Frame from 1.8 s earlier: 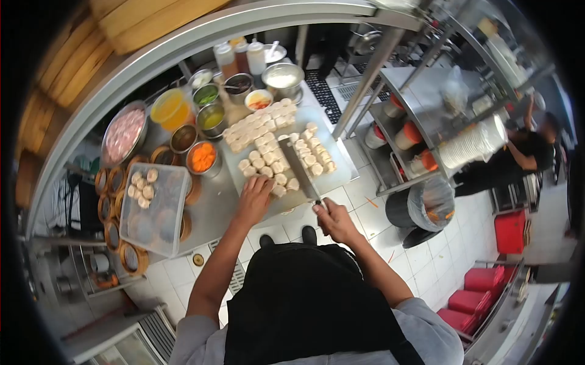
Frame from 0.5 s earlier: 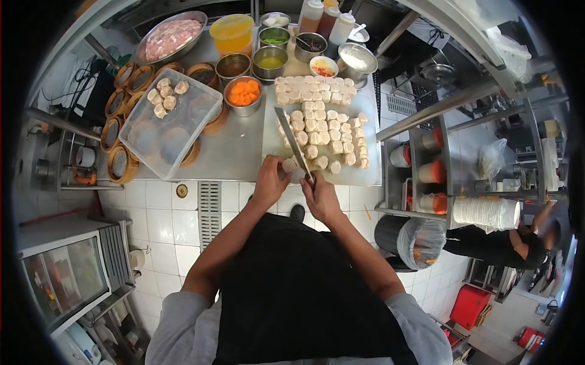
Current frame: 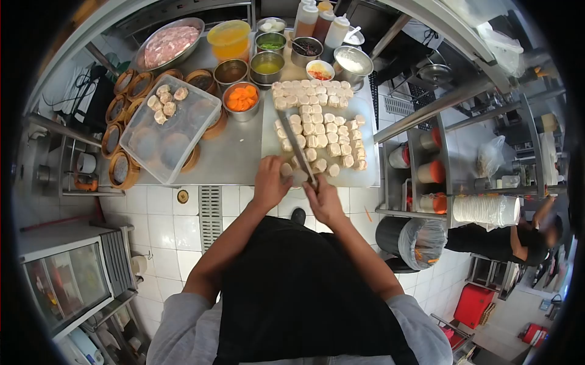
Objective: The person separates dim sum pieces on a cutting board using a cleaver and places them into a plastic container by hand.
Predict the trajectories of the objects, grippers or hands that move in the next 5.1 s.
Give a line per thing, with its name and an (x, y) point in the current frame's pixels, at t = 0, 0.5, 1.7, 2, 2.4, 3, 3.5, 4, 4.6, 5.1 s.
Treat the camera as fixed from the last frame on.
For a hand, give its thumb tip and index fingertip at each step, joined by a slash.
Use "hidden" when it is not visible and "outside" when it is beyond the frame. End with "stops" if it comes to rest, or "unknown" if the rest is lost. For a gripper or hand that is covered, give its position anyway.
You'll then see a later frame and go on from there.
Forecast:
steel cleaver: (297, 151) (331, 151) (293, 138) (288, 145) (277, 158) (279, 158) (330, 148) (334, 159) (305, 155) (291, 146)
pale dim sum pieces: (286, 170) (229, 131) hidden hidden hidden hidden hidden hidden hidden hidden
pale dim sum pieces: hidden hidden (281, 162) (276, 164) (273, 166) (269, 168) (293, 152) hidden hidden hidden
left hand: (291, 175)/(284, 157) (242, 134)/(224, 121) (279, 175)/(275, 158) (278, 176)/(271, 158) (274, 175)/(265, 161) (273, 175)/(265, 158) (295, 161)/(288, 150) (217, 112)/(206, 91) (282, 164)/(280, 148) (280, 164)/(278, 147)
right hand: (304, 185)/(311, 180) (328, 188)/(329, 191) (295, 178)/(305, 175) (293, 179)/(303, 179) (286, 187)/(295, 185) (286, 187)/(295, 185) (327, 183)/(329, 185) (331, 194)/(331, 197) (306, 192)/(313, 192) (296, 175)/(305, 173)

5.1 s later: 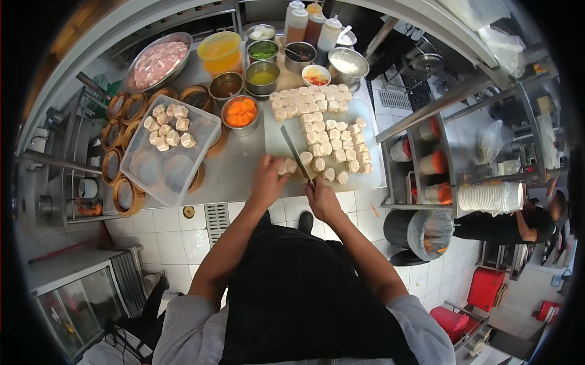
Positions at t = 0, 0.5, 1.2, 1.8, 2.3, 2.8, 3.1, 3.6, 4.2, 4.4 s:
steel cleaver: (296, 157) (290, 141) (336, 148) (349, 161) (357, 171) (365, 169) (367, 169) (364, 163) (390, 192) (382, 180)
pale dim sum pieces: (288, 166) (284, 168) (307, 159) hidden hidden hidden hidden hidden hidden hidden
pale dim sum pieces: hidden hidden hidden hidden (342, 177) (343, 172) (320, 165) hidden hidden hidden
left hand: (287, 176)/(283, 159) (282, 179)/(274, 165) (308, 172)/(305, 150) (222, 132)/(208, 116) (334, 185)/(332, 169) (341, 186)/(350, 170) (318, 173)/(322, 158) (283, 150)/(291, 132) (351, 156)/(364, 147) (329, 130)/(324, 120)
right hand: (305, 185)/(313, 182) (297, 185)/(307, 179) (336, 183)/(336, 187) (351, 196)/(354, 203) (357, 205)/(357, 213) (361, 199)/(361, 206) (362, 200)/(362, 204) (362, 198)/(361, 204) (380, 222)/(377, 228) (375, 212)/(374, 219)

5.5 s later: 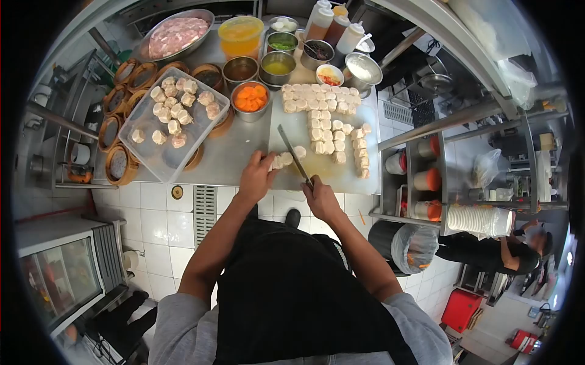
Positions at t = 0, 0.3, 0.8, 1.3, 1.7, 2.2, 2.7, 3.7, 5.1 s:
steel cleaver: (294, 156) (301, 144) (291, 153) (283, 157) (289, 151) (334, 155) (347, 177) (354, 170) (314, 142)
pale dim sum pieces: (280, 162) (287, 160) (278, 164) (276, 164) (274, 164) (308, 148) (307, 147) hidden hidden
left hand: (276, 171)/(275, 155) (286, 170)/(284, 151) (275, 175)/(270, 160) (276, 176)/(270, 161) (273, 174)/(271, 157) (302, 163)/(304, 139) (308, 156)/(303, 140) (301, 133)/(320, 122) (295, 180)/(294, 155)
right hand: (301, 184)/(310, 183) (307, 181)/(316, 182) (296, 184)/(304, 185) (287, 188)/(295, 187) (296, 183)/(301, 186) (335, 192)/(337, 198) (343, 209)/(345, 217) (349, 205)/(349, 212) (318, 173)/(327, 168)

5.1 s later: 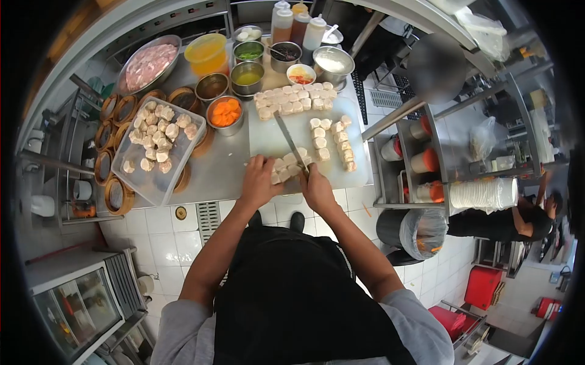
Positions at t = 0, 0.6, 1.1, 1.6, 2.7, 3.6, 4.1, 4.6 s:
steel cleaver: (292, 144) (302, 135) (283, 143) (288, 138) (280, 144) (304, 138) (296, 155) (295, 141)
pale dim sum pieces: (286, 167) (285, 163) (282, 166) (279, 166) (273, 168) (291, 162) (284, 163) (285, 166)
left hand: (280, 185)/(275, 160) (279, 180)/(274, 155) (281, 180)/(274, 155) (281, 182)/(267, 158) (269, 180)/(265, 161) (288, 178)/(288, 149) (279, 172)/(277, 157) (282, 174)/(277, 162)
right hand: (301, 174)/(309, 167) (310, 173)/(316, 161) (294, 174)/(303, 166) (298, 179)/(306, 169) (288, 184)/(296, 173) (307, 179)/(314, 172) (301, 194)/(309, 188) (294, 183)/(303, 175)

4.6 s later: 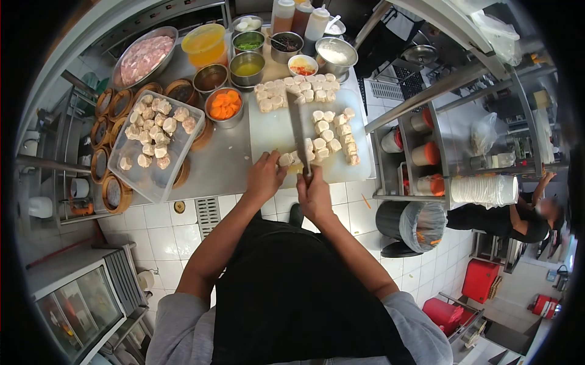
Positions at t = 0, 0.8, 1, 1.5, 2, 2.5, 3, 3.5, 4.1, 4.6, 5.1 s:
steel cleaver: (298, 134) (286, 146) (319, 134) (332, 140) (339, 141) (328, 149) (305, 130) (305, 131) (306, 136) (346, 134) (346, 152)
pale dim sum pieces: hidden hidden hidden (306, 146) (306, 146) (300, 153) (296, 154) (295, 155) (296, 156) hidden hidden
left hand: (285, 168)/(279, 156) (283, 167)/(277, 154) (288, 177)/(288, 159) (280, 164)/(278, 147) (185, 140)/(182, 117) (294, 163)/(295, 146) (292, 165)/(286, 152) (291, 164)/(286, 153) (294, 165)/(288, 154) (313, 164)/(309, 131) (307, 163)/(319, 142)
right hand: (297, 178)/(306, 169) (293, 184)/(301, 179) (316, 175)/(321, 169) (329, 178)/(330, 177) (337, 179)/(338, 178) (328, 191)/(333, 186) (305, 173)/(314, 165) (306, 176)/(314, 169) (307, 175)/(316, 168) (340, 176)/(345, 171) (340, 190)/(345, 187)

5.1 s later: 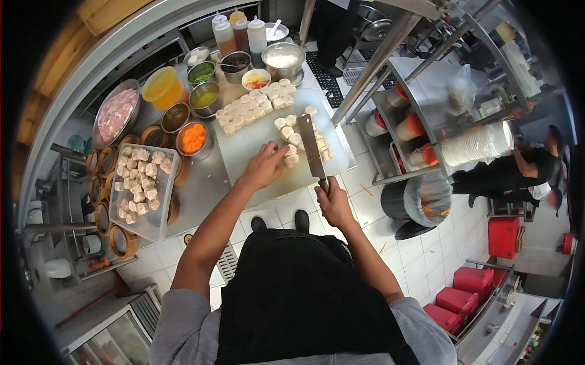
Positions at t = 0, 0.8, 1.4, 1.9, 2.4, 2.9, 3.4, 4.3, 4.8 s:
steel cleaver: (313, 151) (289, 148) (294, 138) (319, 143) (326, 149) (307, 148) (328, 153) (262, 148) (262, 156)
pale dim sum pieces: (291, 155) (283, 162) (281, 162) (299, 152) (289, 152) (143, 168) hidden hidden hidden
pale dim sum pieces: hidden hidden hidden hidden hidden hidden (294, 130) (265, 175) (263, 174)
left hand: (281, 171)/(287, 148) (284, 172)/(276, 161) (292, 170)/(280, 150) (302, 164)/(292, 148) (294, 157)/(284, 148) (150, 166)/(133, 165) (290, 145)/(294, 126) (265, 186)/(257, 173) (263, 183)/(254, 170)
right hand: (317, 189)/(323, 185) (298, 183)/(304, 174) (303, 175)/(309, 166) (321, 179)/(324, 178) (327, 184)/(330, 185) (314, 185)/(315, 182) (331, 193)/(336, 190) (280, 187)/(285, 174) (278, 186)/(282, 177)

